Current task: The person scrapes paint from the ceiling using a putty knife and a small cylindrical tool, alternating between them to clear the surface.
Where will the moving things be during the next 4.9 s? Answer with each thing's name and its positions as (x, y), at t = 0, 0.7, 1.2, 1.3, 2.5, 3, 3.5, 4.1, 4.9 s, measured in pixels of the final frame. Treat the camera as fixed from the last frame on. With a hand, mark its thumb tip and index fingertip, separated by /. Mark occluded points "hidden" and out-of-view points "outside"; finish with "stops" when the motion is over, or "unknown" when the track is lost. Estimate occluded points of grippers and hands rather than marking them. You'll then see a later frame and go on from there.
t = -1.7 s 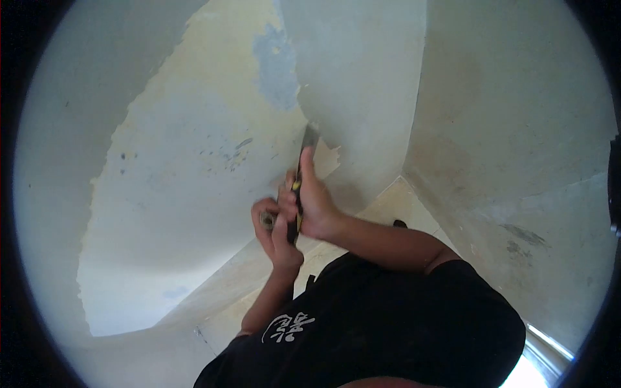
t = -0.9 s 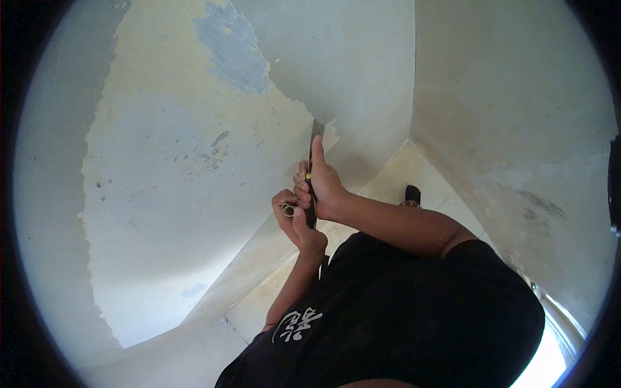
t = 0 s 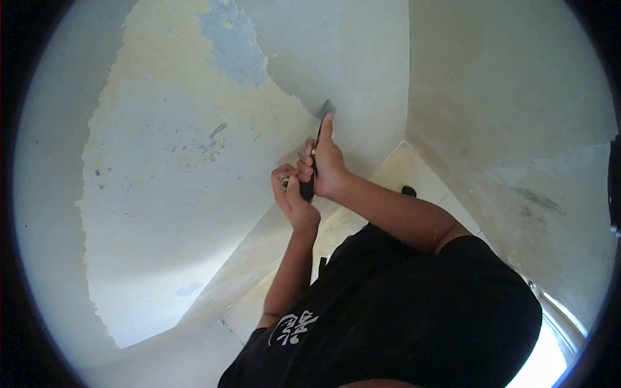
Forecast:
putty knife with black and yellow handle: (314, 150) (321, 167) (324, 170) (325, 171) (326, 134) (314, 131) (307, 125) stops
small roll of sandpaper: (285, 182) (299, 195) (305, 197) (305, 196) (316, 217) hidden hidden hidden hidden
left hand: (294, 181)/(296, 178) (302, 192)/(307, 190) (309, 193)/(312, 189) (309, 194)/(311, 190) (312, 215)/(320, 219) (321, 264)/(326, 271) (325, 267)/(326, 272) (327, 273)/(327, 277) (332, 273)/(330, 275)
right hand: (327, 123)/(310, 160) (331, 139)/(318, 171) (332, 141)/(320, 173) (334, 140)/(322, 172) (319, 134)/(326, 138) (308, 143)/(305, 111) (302, 143)/(299, 108) (299, 140)/(298, 105) (300, 138)/(301, 107)

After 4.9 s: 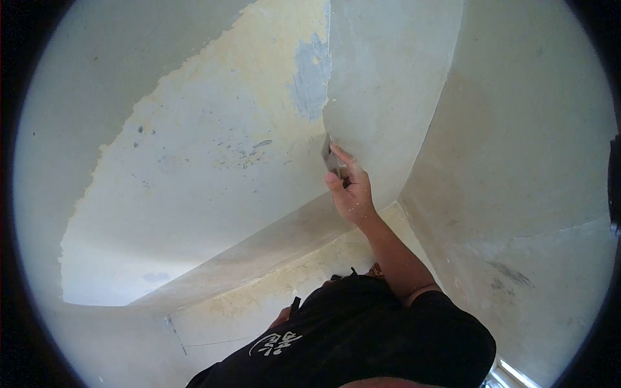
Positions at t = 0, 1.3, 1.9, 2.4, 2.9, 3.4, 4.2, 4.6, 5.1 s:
putty knife with black and yellow handle: (335, 167) (338, 164) (337, 151) (363, 129) (393, 208) (403, 238) (431, 185) (251, 195) (287, 176)
left hand: (299, 306)/(296, 307) (292, 296)/(288, 294) (293, 293)/(290, 294) (293, 282)/(294, 287) (291, 292)/(295, 301) (316, 249)/(315, 253) (295, 306)/(293, 311) (277, 280)/(279, 286) (294, 304)/(294, 306)
right hand: (326, 175)/(333, 149) (331, 178)/(338, 148) (327, 164)/(336, 132) (348, 141)/(359, 105) (418, 321)/(423, 317) (409, 226)/(402, 235) (429, 182)/(438, 172) (204, 290)/(214, 280) (226, 269)/(246, 260)

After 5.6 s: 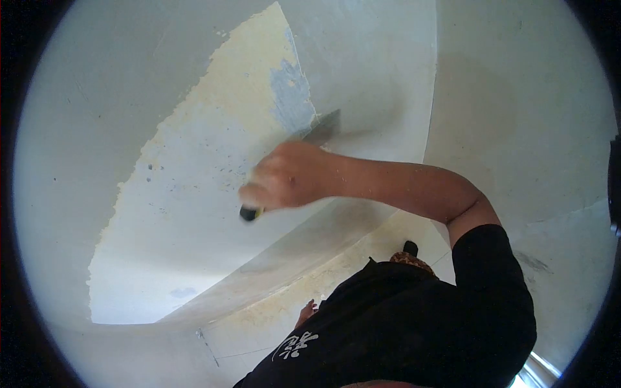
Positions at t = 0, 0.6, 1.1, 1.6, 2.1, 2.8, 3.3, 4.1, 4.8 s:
putty knife with black and yellow handle: (296, 157) (284, 210) (299, 159) (293, 210) (288, 190) (298, 178) (287, 208) (312, 163) (309, 169)
small roll of sandpaper: hidden hidden hidden hidden hidden hidden (329, 204) (341, 215) (343, 218)
left hand: (316, 302)/(315, 301) (315, 301)/(315, 302) (317, 300)/(317, 301) (318, 299)/(318, 301) (319, 301)/(320, 304) (318, 295)/(320, 299) (339, 201)/(341, 204) (331, 186)/(340, 188) (337, 186)/(345, 187)
right hand: (253, 216)/(264, 211) (258, 271)/(266, 267) (261, 222)/(267, 220) (271, 281)/(279, 263) (270, 287)/(279, 250) (265, 267)/(275, 238) (268, 273)/(274, 252) (285, 263)/(290, 238) (282, 256)/(288, 233)

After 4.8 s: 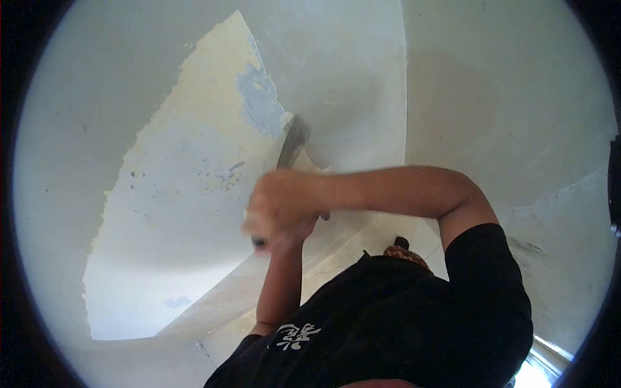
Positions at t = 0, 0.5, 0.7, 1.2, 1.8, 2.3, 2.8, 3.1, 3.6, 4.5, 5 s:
putty knife with black and yellow handle: (284, 168) (315, 215) (414, 197) (419, 183) (335, 180) (313, 175) (309, 171) (301, 165) (306, 171) stops
small roll of sandpaper: (325, 215) (313, 242) (309, 250) (319, 209) (303, 211) (298, 194) (291, 185) (279, 185) (287, 187) stops
left hand: (316, 184)/(325, 184) (317, 218)/(322, 213) (308, 238)/(314, 237) (318, 199)/(323, 193) (288, 198)/(301, 187) (308, 184)/(314, 189) (304, 171)/(306, 178) (297, 165)/(299, 172) (303, 171)/(303, 178) stops
right hand: (263, 255)/(267, 232) (316, 225)/(324, 206) (404, 195)/(413, 190) (411, 193)/(409, 182) (333, 193)/(330, 173) (316, 193)/(313, 166) (315, 189)/(312, 162) (307, 186)/(304, 156) stops

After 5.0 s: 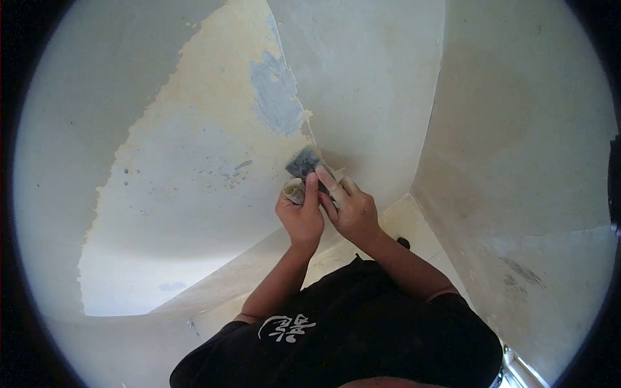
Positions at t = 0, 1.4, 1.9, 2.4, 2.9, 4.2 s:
putty knife with black and yellow handle: (317, 177) (317, 171) (316, 171) (314, 168) (314, 166) (314, 163)
small roll of sandpaper: (295, 191) (295, 186) (294, 187) (290, 183) (290, 182) (286, 178)
left hand: (310, 174)/(314, 181) (312, 170)/(313, 177) (309, 168)/(311, 175) (311, 170)/(312, 176) (308, 164)/(310, 173) (305, 162)/(307, 168)
right hand: (321, 194)/(319, 165) (318, 190)/(321, 161) (316, 190)/(319, 158) (317, 190)/(318, 157) (315, 187)/(317, 155) (316, 185)/(316, 150)

